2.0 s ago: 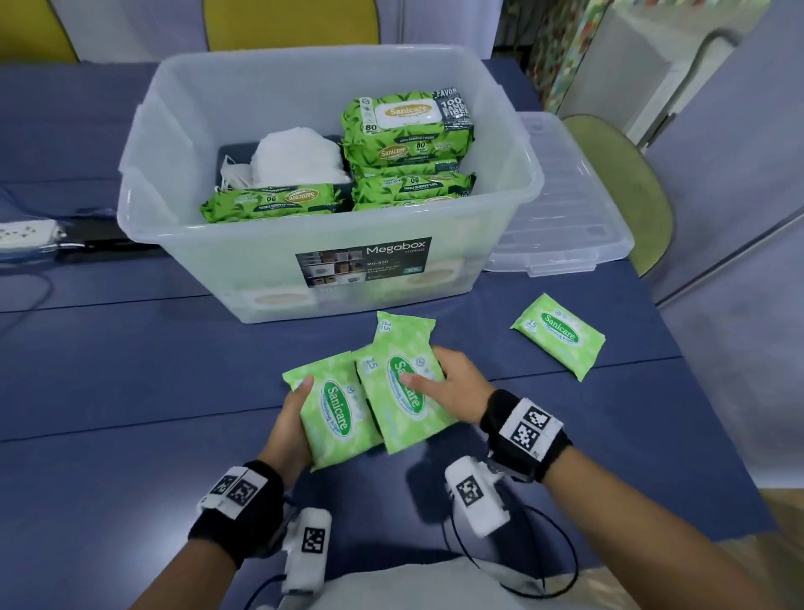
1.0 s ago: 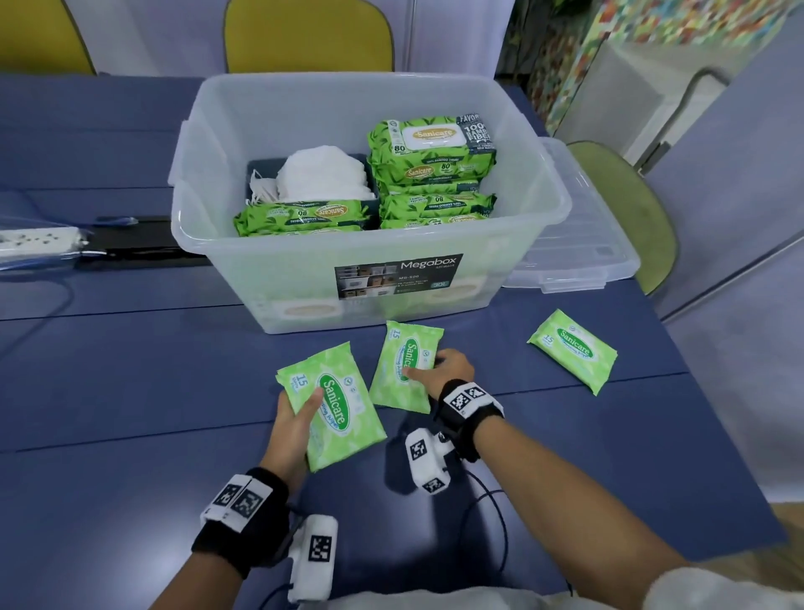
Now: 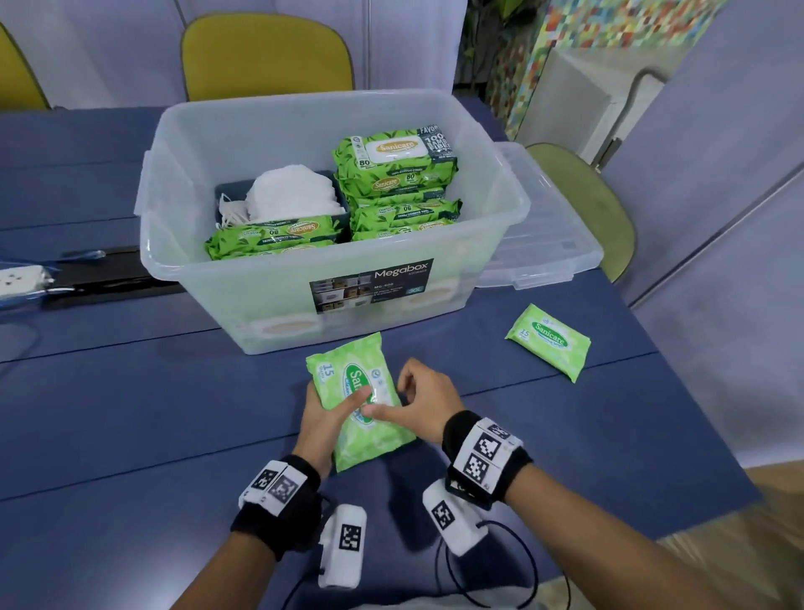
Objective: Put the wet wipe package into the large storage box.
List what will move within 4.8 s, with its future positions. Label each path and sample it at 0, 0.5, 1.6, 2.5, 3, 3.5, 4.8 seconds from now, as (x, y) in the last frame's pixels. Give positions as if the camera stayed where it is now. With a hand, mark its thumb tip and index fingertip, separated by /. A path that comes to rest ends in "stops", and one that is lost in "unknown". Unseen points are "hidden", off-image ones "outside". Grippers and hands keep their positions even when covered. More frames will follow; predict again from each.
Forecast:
bunch of small green wet wipe packs: (359, 400) (357, 402) (387, 412) (403, 401) (481, 151) (429, 200) (406, 228)
small green wet wipe pack: (549, 341) (544, 338) (420, 412) hidden hidden hidden hidden
left hand: (372, 390)/(349, 376) (370, 395)/(346, 374) (393, 386)/(375, 380) (416, 438)/(389, 390) (372, 307)/(352, 248) (296, 319)/(287, 259) (288, 306)/(281, 256)
right hand: (363, 409)/(404, 394) (548, 361)/(566, 325) (417, 403)/(424, 394) (395, 445)/(399, 391) (482, 187)/(471, 99) (436, 187)/(390, 151) (413, 227)/(372, 231)

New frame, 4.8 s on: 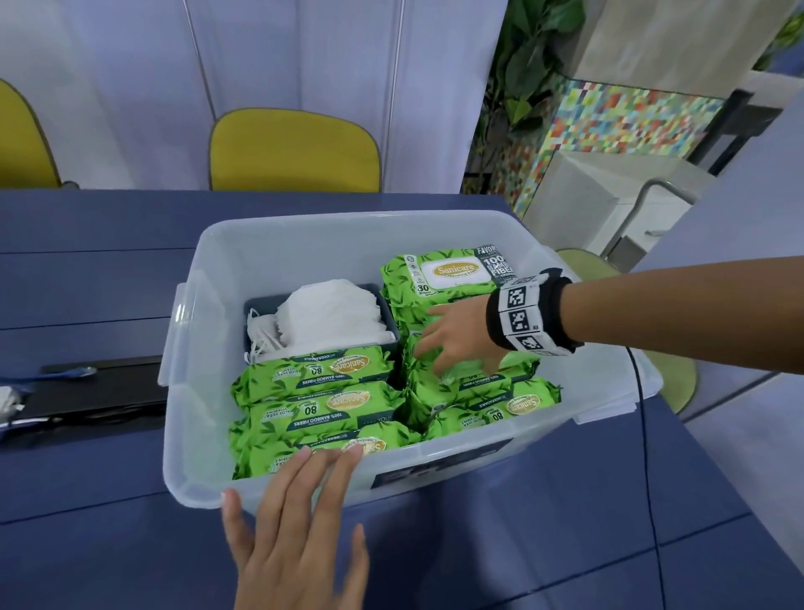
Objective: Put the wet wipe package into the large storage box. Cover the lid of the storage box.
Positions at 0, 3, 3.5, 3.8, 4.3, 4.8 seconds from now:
bunch of small green wet wipe packs: (462, 358) (481, 331) (481, 331) (481, 331) hidden hidden
clear plastic storage box lid: (624, 384) hidden hidden hidden (401, 341) (415, 357)

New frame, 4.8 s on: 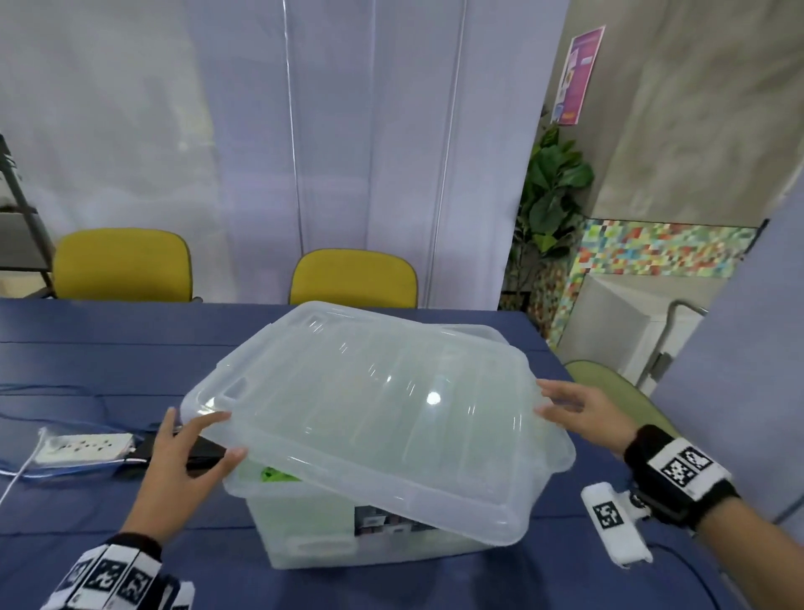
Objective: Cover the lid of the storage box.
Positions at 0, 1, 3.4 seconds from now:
clear plastic storage box lid: (371, 409) (396, 402) hidden
left hand: (242, 457)/(235, 421) (265, 486)/(265, 451) unknown
right hand: (525, 406)/(534, 381) (544, 448)/(536, 422) unknown

